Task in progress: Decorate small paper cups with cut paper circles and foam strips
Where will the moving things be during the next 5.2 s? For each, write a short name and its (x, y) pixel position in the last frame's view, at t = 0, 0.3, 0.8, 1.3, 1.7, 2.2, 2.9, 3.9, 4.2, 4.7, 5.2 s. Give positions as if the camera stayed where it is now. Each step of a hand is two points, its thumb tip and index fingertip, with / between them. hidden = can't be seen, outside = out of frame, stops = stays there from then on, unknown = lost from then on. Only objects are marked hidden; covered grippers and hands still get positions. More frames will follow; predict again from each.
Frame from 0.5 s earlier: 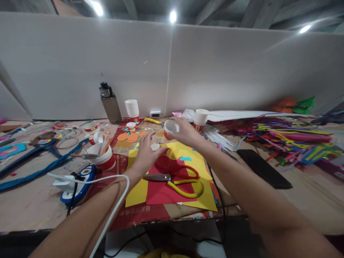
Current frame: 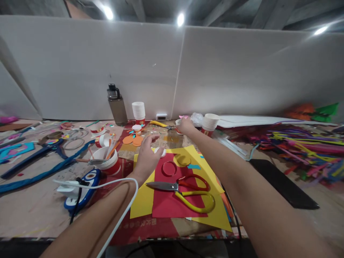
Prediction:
teal foam strip: (194, 167) (194, 167) (194, 167) (194, 167) (194, 167) (194, 167) (194, 167) (187, 168) (194, 164) (200, 177) (200, 177)
left hand: (162, 146)/(160, 137) (162, 147)/(160, 138) (167, 154)/(165, 157) (166, 165)/(161, 168) (166, 156)/(163, 157) (169, 155)/(167, 151) (171, 163)/(169, 162) (181, 166)/(178, 167) (177, 161)/(170, 162) (180, 161)/(171, 161) (169, 162)/(164, 162)
right hand: (176, 126)/(182, 120) (176, 125)/(180, 119) (173, 134)/(175, 135) (182, 156)/(184, 149) (182, 163)/(181, 152) (181, 163)/(180, 153) (195, 160)/(195, 157) (188, 168)/(184, 166) (197, 167)/(195, 166) (180, 159)/(180, 156) (187, 154)/(185, 157)

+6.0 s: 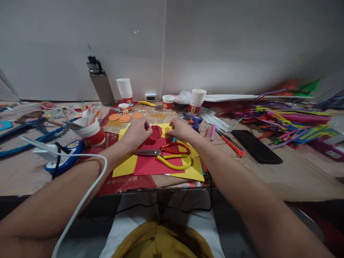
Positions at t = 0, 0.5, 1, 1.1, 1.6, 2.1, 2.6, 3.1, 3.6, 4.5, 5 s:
yellow paper circle: (167, 131) (166, 131) (159, 129) (158, 129) (160, 129) (158, 125) (158, 127) (156, 127) (159, 127) (157, 129) (162, 123)
left hand: (149, 128)/(149, 129) (152, 127)/(151, 128) (158, 126)/(154, 127) (160, 126)/(158, 127) (160, 123)/(163, 124) (161, 127)/(162, 120) (160, 125)/(162, 122) (157, 125)/(159, 120) (157, 121)/(163, 118) (157, 121)/(163, 118) (152, 118)/(159, 122)
right hand: (167, 134)/(170, 127) (167, 132)/(169, 128) (162, 125)/(163, 123) (161, 126)/(161, 124) (162, 125)/(161, 124) (161, 121)/(162, 120) (160, 123)/(161, 122) (162, 125)/(162, 121) (164, 126)/(159, 120) (161, 127)/(163, 123) (165, 121)/(166, 121)

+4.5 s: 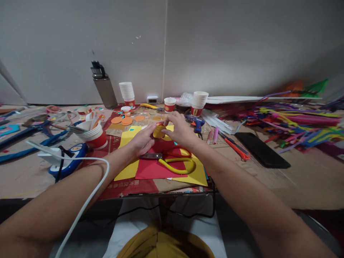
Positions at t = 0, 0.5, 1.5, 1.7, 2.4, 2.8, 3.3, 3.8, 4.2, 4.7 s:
yellow paper circle: (159, 132) (164, 126) (161, 128) (157, 126) (156, 130) (160, 132) (157, 129) (157, 129) (154, 124) (151, 121)
teal foam strip: (176, 142) (176, 142) (176, 142) (176, 142) (170, 130) (168, 130) (172, 134) stops
blue hot glue gun: (197, 125) (197, 125) (197, 125) (197, 125) (197, 125) (197, 125) (196, 121) (196, 119) (198, 107) (175, 104)
red paper circle: hidden (155, 133) (153, 141) stops
left hand: (159, 124)/(165, 121) (154, 121)/(161, 125) (161, 128)/(159, 129) (158, 126)/(153, 128) (157, 129)/(155, 126) (164, 134)/(165, 126) (158, 129)/(156, 127) (160, 128)/(158, 126) (156, 124)/(156, 123) (150, 121)/(152, 118)
right hand: (163, 129)/(165, 126) (167, 124)/(167, 123) (167, 124)/(168, 127) (175, 138)/(174, 133) (173, 126)/(173, 125) (170, 122)/(171, 124) (186, 119)/(187, 118) (193, 125)/(196, 125) (194, 119)/(194, 114) (175, 116)/(176, 113)

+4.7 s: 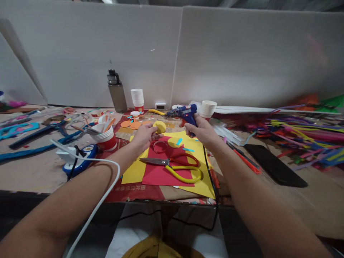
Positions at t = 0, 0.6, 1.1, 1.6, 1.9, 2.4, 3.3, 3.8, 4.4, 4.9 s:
yellow paper circle: (160, 128) (160, 128) (160, 128) (160, 129) (160, 128) (160, 129) (163, 132) (169, 137) (172, 140) (172, 140)
teal foam strip: (179, 142) (179, 142) (179, 142) (179, 142) (179, 142) (179, 142) (181, 139) (179, 127) (177, 131) (175, 132)
blue hot glue gun: (186, 113) (182, 117) (182, 118) (181, 118) (182, 117) (202, 124) (204, 131) stops
left hand: (158, 127)/(161, 125) (159, 127)/(161, 125) (159, 128)/(162, 126) (160, 128)/(162, 126) (161, 128)/(162, 126) (160, 129)/(162, 127) (165, 132)/(164, 129) (170, 137)/(172, 133) (174, 139)/(175, 135) (175, 138)/(171, 137)
right hand: (184, 124)/(185, 121) (181, 127)/(180, 119) (181, 128)/(179, 118) (181, 128)/(179, 116) (182, 128)/(181, 117) (194, 128)/(194, 130) (180, 142)/(180, 137) (180, 124)/(181, 124) (176, 127)/(178, 128) (175, 129)/(176, 130)

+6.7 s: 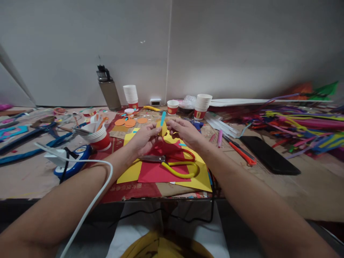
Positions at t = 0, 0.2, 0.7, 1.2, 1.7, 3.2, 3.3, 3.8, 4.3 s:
yellow paper circle: (163, 129) (165, 130) (168, 123) (166, 128) (162, 132) (167, 128) stops
teal foam strip: (163, 119) (166, 120) (176, 112) (170, 117) (165, 120) (170, 116) (170, 116) stops
small white round cap: hidden hidden (153, 133) (154, 132) (153, 130) (162, 124) (162, 124) (162, 123) hidden
left hand: (165, 129)/(164, 127) (166, 130)/(166, 124) (156, 125)/(154, 127) (152, 137)/(153, 138) (162, 135)/(160, 128) (163, 126)/(166, 121) stops
right hand: (168, 123)/(168, 127) (167, 129)/(163, 124) (171, 122)/(176, 123) (169, 127)/(173, 127) (166, 130)/(169, 130) (173, 126)/(174, 124) (173, 125)/(174, 124) (173, 125)/(175, 125) (169, 129)/(172, 125)

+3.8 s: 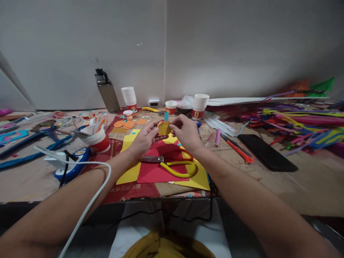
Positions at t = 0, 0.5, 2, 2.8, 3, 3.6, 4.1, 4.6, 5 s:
yellow paper circle: (164, 128) (163, 129) (167, 138) (163, 134) (163, 133) (163, 135) (158, 133) (158, 131) (155, 128)
teal foam strip: (166, 116) (165, 118) (171, 128) (165, 122) (165, 123) (165, 124) (157, 121) (156, 119) (148, 118)
teal foam strip: (183, 145) (183, 145) (183, 145) (183, 145) (183, 145) (183, 145) (183, 145) (180, 143) (171, 126)
left hand: (161, 127)/(164, 122) (160, 127)/(163, 123) (166, 132)/(168, 134) (162, 128)/(162, 130) (165, 133)/(162, 131) (166, 134)/(159, 134) (160, 131)/(154, 130) (157, 129)/(153, 131) (156, 128)/(152, 128)
right hand: (170, 126)/(172, 125) (167, 129)/(169, 125) (165, 126)/(171, 130) (165, 139)/(165, 134) (165, 139)/(165, 134) (166, 135)/(163, 136) (182, 139)/(184, 138) (186, 146)/(184, 146) (170, 126)/(174, 125)

